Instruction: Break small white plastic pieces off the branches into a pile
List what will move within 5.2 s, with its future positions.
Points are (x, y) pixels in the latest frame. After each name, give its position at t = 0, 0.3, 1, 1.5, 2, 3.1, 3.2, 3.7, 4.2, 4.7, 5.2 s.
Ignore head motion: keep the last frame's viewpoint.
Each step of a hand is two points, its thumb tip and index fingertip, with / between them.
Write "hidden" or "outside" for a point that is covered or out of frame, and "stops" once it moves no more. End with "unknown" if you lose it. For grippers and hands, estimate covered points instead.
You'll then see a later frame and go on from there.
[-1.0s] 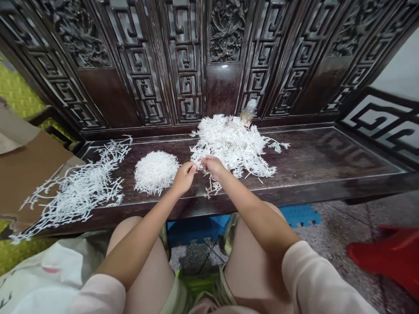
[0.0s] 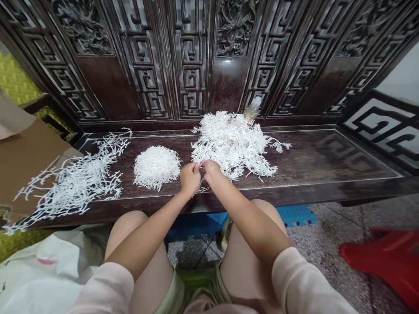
white plastic branch, mostly stripped: (207, 179) (227, 166) (204, 181) (201, 176) (203, 178) (205, 179) (214, 180) stops
left hand: (198, 164)/(200, 173) (179, 161)/(184, 167) (189, 157)/(190, 158) (186, 159)/(182, 159) (184, 160)/(185, 160) (185, 159)/(185, 158) (170, 154)/(172, 154) (159, 157)/(156, 157) (185, 159)/(187, 164) (194, 163)/(194, 168) (188, 161)/(188, 166)
right hand: (196, 159)/(196, 162) (225, 144)/(221, 145) (192, 174)/(197, 176) (188, 160)/(192, 163) (187, 160)/(188, 163) (193, 158)/(196, 164) (210, 151)/(210, 158) (196, 161)/(194, 167) (195, 164)/(194, 170) (196, 164)/(198, 170) (202, 163)/(203, 166)

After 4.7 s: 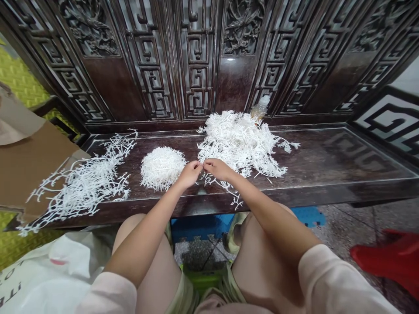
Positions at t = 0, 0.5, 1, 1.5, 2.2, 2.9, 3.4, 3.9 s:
left hand: (203, 165)/(202, 170) (197, 163)/(197, 167) (180, 156)/(179, 158) (199, 161)/(202, 161) (199, 161)/(199, 162) (200, 160)/(200, 163) (204, 162)/(206, 164) (176, 155)/(175, 155)
right hand: (205, 165)/(207, 171) (210, 165)/(211, 167) (212, 163)/(209, 167) (198, 162)/(208, 163) (201, 163)/(208, 164) (202, 162)/(204, 165) (210, 155)/(211, 156) (197, 172)/(202, 169)

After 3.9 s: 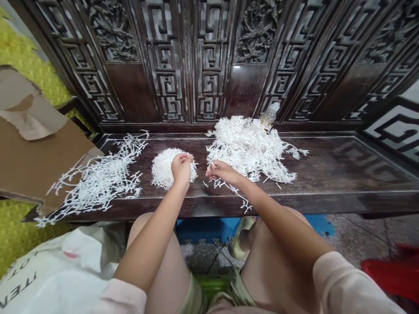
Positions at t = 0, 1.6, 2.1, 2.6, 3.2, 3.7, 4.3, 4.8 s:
white plastic branch, mostly stripped: (229, 186) hidden hidden hidden (321, 133) (202, 148) (141, 142) (184, 159)
left hand: (191, 155)/(189, 155) (138, 160)/(134, 159) unknown
right hand: (210, 172)/(215, 170) (227, 191)/(232, 187) (245, 174)/(246, 176) (258, 156)/(254, 159) (332, 113)/(301, 121) (235, 158)/(229, 155) (267, 154)/(269, 162) (256, 158)/(256, 165)

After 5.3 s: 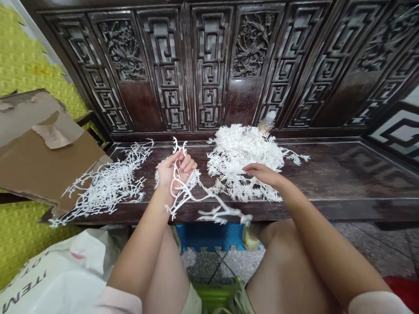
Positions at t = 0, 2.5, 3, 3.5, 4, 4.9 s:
white plastic branch, mostly stripped: (195, 190) (111, 185) hidden hidden hidden hidden
left hand: (180, 151)/(179, 159) (112, 188)/(115, 186) (155, 173)/(155, 172) (151, 181)/(151, 173) (150, 175)/(155, 170) (228, 202)/(233, 193)
right hand: (248, 172)/(244, 170) (228, 179)/(230, 176) (204, 201)/(203, 191) (213, 194)/(213, 185) (220, 192)/(216, 190) (255, 166)/(253, 167)

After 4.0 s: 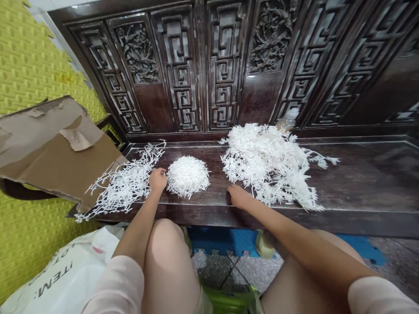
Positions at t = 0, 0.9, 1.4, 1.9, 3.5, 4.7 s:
white plastic branch with leafy tufts: hidden hidden hidden hidden (330, 94) (242, 180)
left hand: (162, 176)/(167, 171) (242, 207)/(248, 198) (250, 198)/(248, 199) (246, 169)/(240, 173) (187, 151)/(190, 148) (236, 177)/(235, 178)
right hand: (233, 197)/(229, 194) (273, 170)/(271, 170) (283, 166)/(281, 163) (261, 183)/(258, 179) outside/(364, 39) (246, 164)/(240, 173)

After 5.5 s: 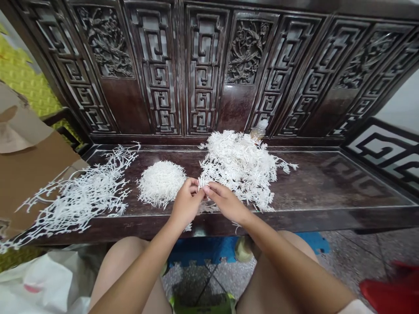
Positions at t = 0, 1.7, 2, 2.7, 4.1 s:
white plastic branch with leafy tufts: (208, 199) (239, 208) (246, 178) (210, 215) (214, 215)
left hand: (206, 187)/(201, 186) (218, 187)/(219, 202) (168, 173)/(167, 189) (198, 178)/(200, 184) (177, 177)/(177, 174)
right hand: (208, 188)/(204, 194) (221, 181)/(226, 191) (250, 160)/(248, 165) (211, 182)/(212, 189) (212, 184)/(208, 189)

